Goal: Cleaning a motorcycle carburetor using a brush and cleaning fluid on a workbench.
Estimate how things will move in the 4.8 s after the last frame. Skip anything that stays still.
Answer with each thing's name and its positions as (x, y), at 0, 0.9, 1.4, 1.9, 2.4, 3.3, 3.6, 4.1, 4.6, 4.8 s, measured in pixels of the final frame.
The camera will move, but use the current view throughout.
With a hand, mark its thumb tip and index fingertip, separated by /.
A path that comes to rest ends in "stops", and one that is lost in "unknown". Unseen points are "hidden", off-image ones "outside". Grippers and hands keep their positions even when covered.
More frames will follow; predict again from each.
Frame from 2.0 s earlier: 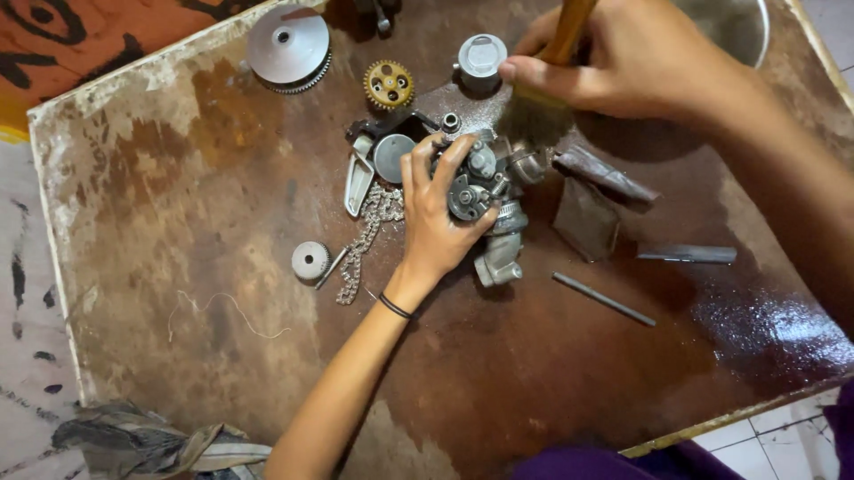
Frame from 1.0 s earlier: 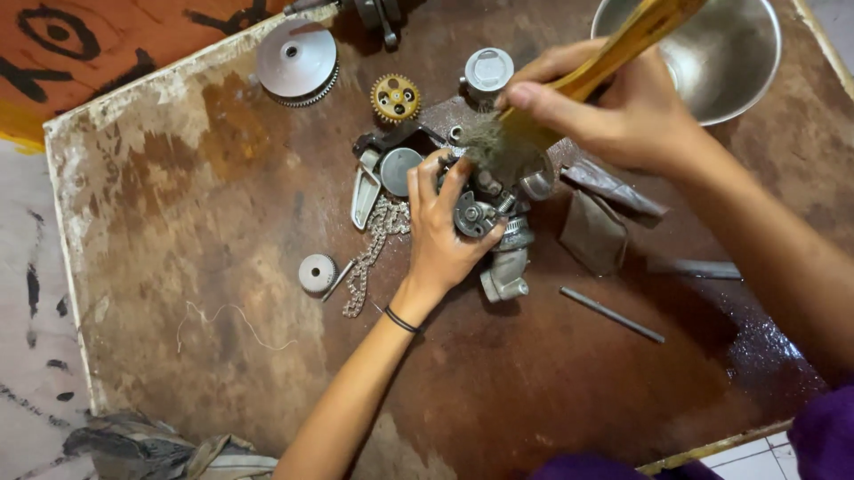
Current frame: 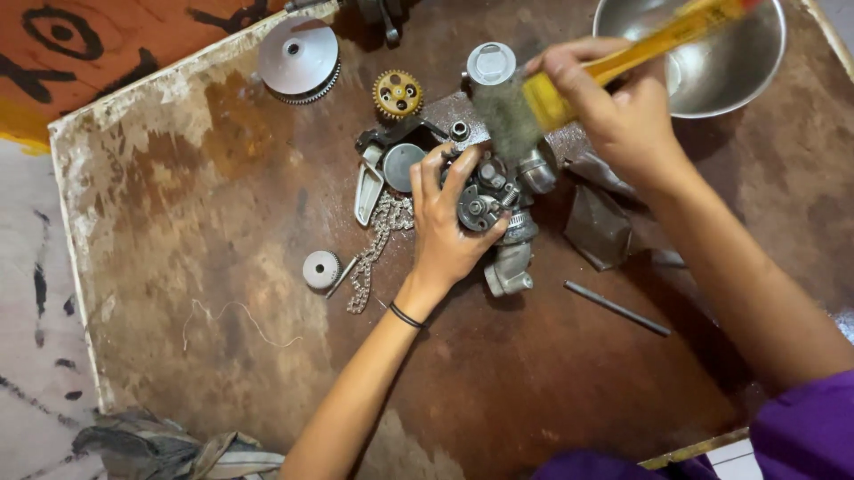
yellow paintbrush with red tip: (600, 72) (622, 83) (647, 178) (652, 146) (656, 137) (637, 155) (653, 190) (645, 201) (657, 202) (658, 189)
right hand: (549, 67)/(537, 74) (572, 75)/(557, 86) (614, 149)/(603, 135) (611, 127)/(594, 123) (608, 126)/(597, 128) (586, 157)/(573, 158) (588, 181)/(582, 166) (581, 180)/(577, 164) (590, 174)/(585, 169) (595, 168)/(589, 168)

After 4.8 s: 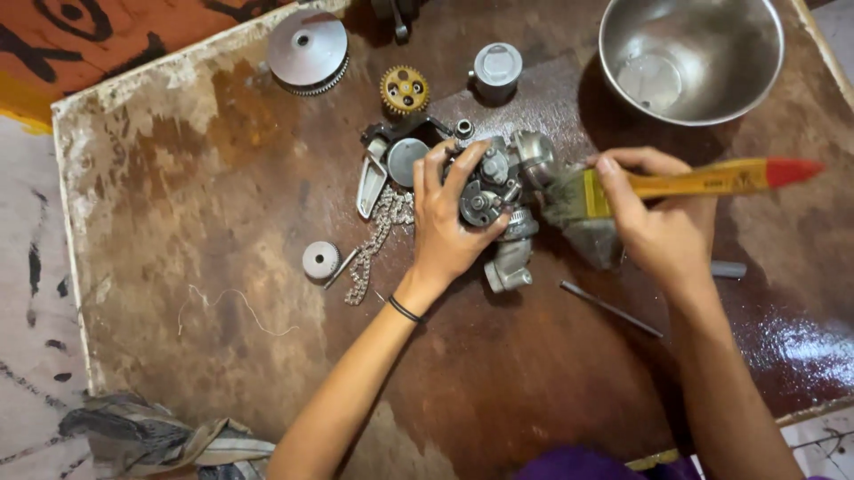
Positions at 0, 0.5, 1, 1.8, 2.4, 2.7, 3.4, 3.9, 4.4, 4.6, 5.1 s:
yellow paintbrush with red tip: (664, 185) (668, 177) (658, 191) (552, 222) (526, 257) (514, 277) (524, 253) (525, 290) (542, 279) (576, 269) (572, 301)
grey metal carburetor: (503, 203) (504, 204) (504, 210) (433, 250) (415, 258) (411, 257) (404, 265) (408, 262) (424, 262) (435, 261) (467, 251)
left hand: (509, 216)/(485, 145) (510, 215)/(481, 148) (511, 224)/(483, 154) (391, 204)/(414, 200) (340, 228)/(385, 222) (336, 228)/(380, 220) (354, 224)/(379, 218) (362, 218)/(380, 211) (396, 198)/(400, 195) (417, 191)/(422, 193) (454, 174)/(444, 158)
right hand: (603, 162)/(596, 162) (615, 155)/(605, 156) (602, 173)/(592, 173) (486, 220)/(477, 212) (468, 260)/(458, 252) (462, 277)/(452, 267) (445, 263)/(439, 251) (468, 296)/(458, 285) (484, 288)/(480, 277) (508, 279)/(499, 264) (513, 310)/(507, 295)

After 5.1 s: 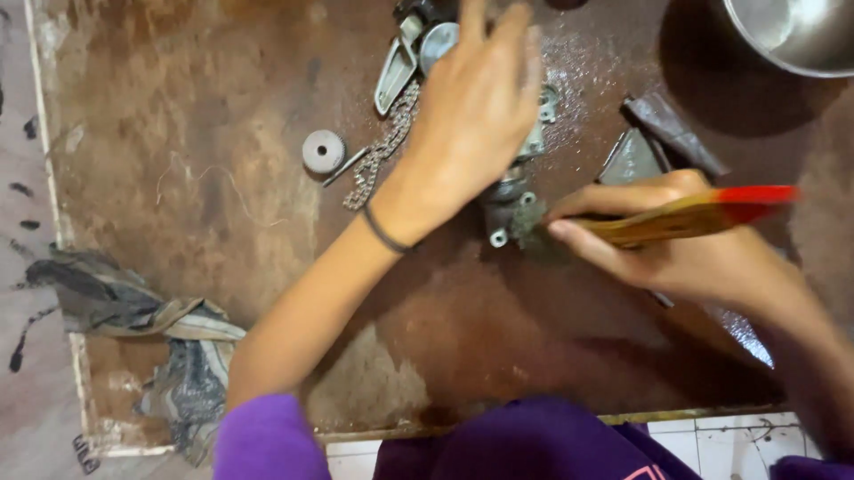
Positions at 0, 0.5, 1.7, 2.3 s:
yellow paintbrush with red tip: (640, 227) (659, 240) (670, 255) (620, 311)
grey metal carburetor: (520, 149) (530, 137) (544, 142) (544, 143)
left hand: (534, 40)/(522, 17) (572, 131)/(572, 72) (603, 47)/(576, 74) (605, 46)/(589, 62)
right hand: (564, 227)/(559, 209) (578, 225)/(578, 209) (578, 232)/(575, 220) (561, 273)/(557, 252)

